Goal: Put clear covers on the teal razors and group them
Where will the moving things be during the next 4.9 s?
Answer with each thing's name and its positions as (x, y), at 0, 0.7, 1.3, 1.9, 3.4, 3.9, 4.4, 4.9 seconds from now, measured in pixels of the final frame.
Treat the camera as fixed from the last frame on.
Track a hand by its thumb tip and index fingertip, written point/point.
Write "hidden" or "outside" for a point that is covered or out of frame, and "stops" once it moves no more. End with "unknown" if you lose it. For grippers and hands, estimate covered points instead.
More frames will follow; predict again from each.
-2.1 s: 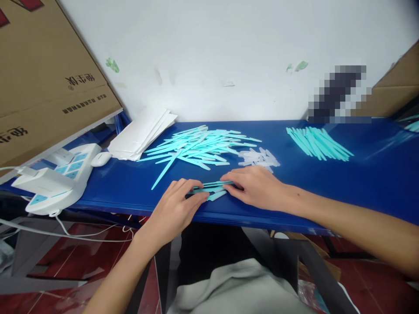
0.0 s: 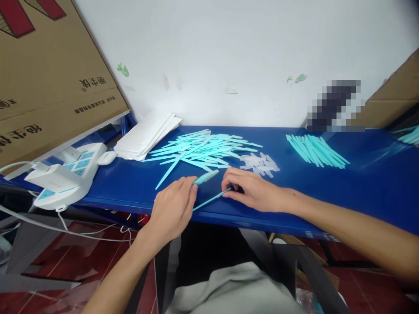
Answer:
bunch of teal razors: (198, 183) (216, 188) (224, 182) (227, 176) (222, 176) stops
left hand: (196, 187)/(199, 181) (217, 198)/(221, 192) (221, 181)/(214, 194) (228, 175)/(225, 188) (220, 173)/(213, 181) (221, 174)/(213, 181) (222, 177)/(216, 184) (219, 175)/(216, 186)
right hand: (225, 195)/(224, 194) (231, 183)/(224, 176) (234, 181)/(227, 164) (237, 164)/(232, 164) (235, 164)/(233, 168) (233, 167)/(238, 177) (237, 168)/(234, 170) (237, 174)/(227, 158)

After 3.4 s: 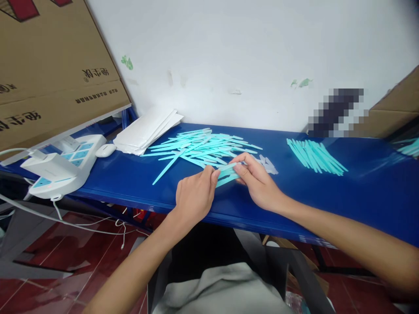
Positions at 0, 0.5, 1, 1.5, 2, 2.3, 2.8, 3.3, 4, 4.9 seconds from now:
bunch of teal razors: (220, 175) (218, 177) (220, 177) (220, 176) (221, 174) (220, 173) (223, 172) (229, 176) (217, 177) (221, 177)
clear razor covers: hidden hidden hidden hidden hidden hidden (240, 166) (246, 164) (268, 135) hidden
left hand: (218, 172)/(211, 180) (219, 174)/(210, 180) (220, 176)/(214, 183) (217, 175)/(213, 186) (217, 174)/(212, 180) (216, 174)/(211, 178) (220, 176)/(214, 181) (227, 179)/(221, 185) (216, 177)/(210, 189) (219, 180)/(211, 190)
right hand: (233, 164)/(232, 169) (231, 167)/(236, 177) (235, 169)/(232, 171) (235, 174)/(226, 158) (233, 175)/(227, 149) (231, 176)/(225, 151) (232, 171)/(227, 162) (233, 165)/(234, 167) (262, 136)/(267, 141) (242, 164)/(241, 173)

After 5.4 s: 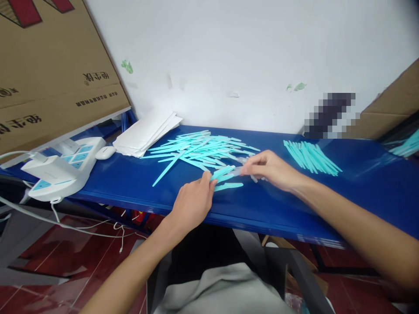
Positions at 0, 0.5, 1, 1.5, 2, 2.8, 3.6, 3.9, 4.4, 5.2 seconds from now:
bunch of teal razors: (219, 178) (211, 166) (227, 158) (284, 152) (320, 157) hidden hidden hidden hidden hidden
bunch of teal razors: hidden hidden hidden hidden hidden hidden (199, 172) (196, 179) (197, 173) (212, 180)
left hand: (214, 181)/(211, 189) (214, 172)/(214, 179) (235, 158)/(241, 171) (251, 167)/(247, 153) (168, 168)/(156, 170) (205, 172)/(200, 180) (196, 172)/(201, 168) (193, 178)/(199, 173) (195, 174)/(198, 171) (210, 178)/(209, 180)
right hand: (241, 169)/(242, 175) (254, 148)/(268, 166) (228, 182)/(221, 180) (286, 156)/(289, 174) (334, 158)/(331, 157) (252, 157)/(259, 168) (252, 149)/(248, 147) (254, 150)/(254, 148) (243, 155)/(249, 151) (225, 193)/(233, 193)

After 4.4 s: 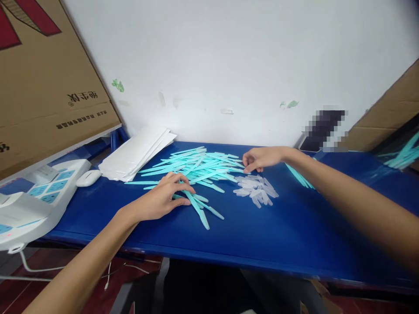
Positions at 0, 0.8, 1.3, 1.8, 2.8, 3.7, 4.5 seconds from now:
bunch of teal razors: (194, 201) (211, 208) (207, 215) (206, 228) (227, 228) (224, 227) (229, 220)
left hand: (192, 203)/(195, 198) (209, 207)/(208, 209) (208, 219)/(210, 185) (206, 234)/(207, 229) (227, 231)/(230, 221) (218, 231)/(223, 228) (228, 226)/(232, 211)
right hand: (243, 176)/(248, 170) (227, 226)/(235, 224) (253, 211)/(259, 215) (233, 227)/(241, 229) (235, 241)/(242, 237) (237, 232)/(246, 229) (244, 217)/(240, 217)

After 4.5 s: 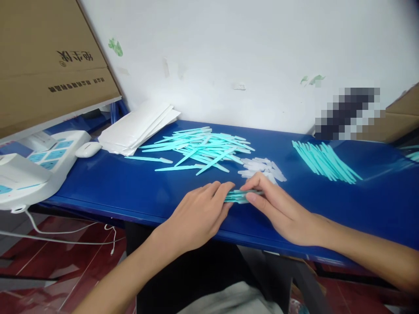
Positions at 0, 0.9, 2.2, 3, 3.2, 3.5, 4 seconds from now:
bunch of teal razors: (232, 197) (234, 198) (231, 190) (220, 201) stops
left hand: (231, 203)/(236, 189) (232, 199)/(230, 211) (227, 191)/(216, 204) (217, 200)/(201, 208) stops
right hand: (249, 195)/(244, 195) (245, 189)/(247, 195) (245, 179)/(244, 183) (234, 204)/(250, 207) (236, 202)/(251, 206) (233, 208)/(248, 209) (237, 208)/(252, 208)

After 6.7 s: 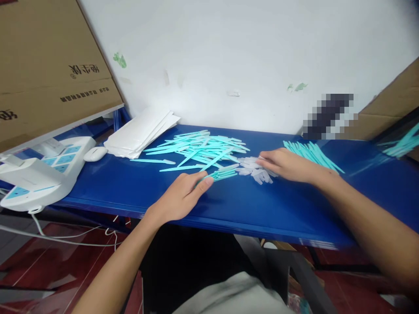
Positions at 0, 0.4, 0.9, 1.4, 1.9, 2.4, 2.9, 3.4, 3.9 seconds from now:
bunch of teal razors: (216, 176) (219, 186) (218, 185) (241, 133) (294, 133) (311, 148) (322, 159) hidden hidden
left hand: (213, 178)/(201, 193) (221, 191)/(208, 197) (220, 190)/(206, 197) (242, 143)/(247, 153) (308, 131)/(311, 140) (230, 159)/(231, 153) (226, 155)/(224, 149) (216, 150)/(212, 150) (211, 153)/(209, 150)
right hand: (257, 163)/(270, 169) (248, 175)/(245, 178) (258, 161)/(265, 167) (246, 173)/(239, 172) (291, 153)/(289, 162) unknown

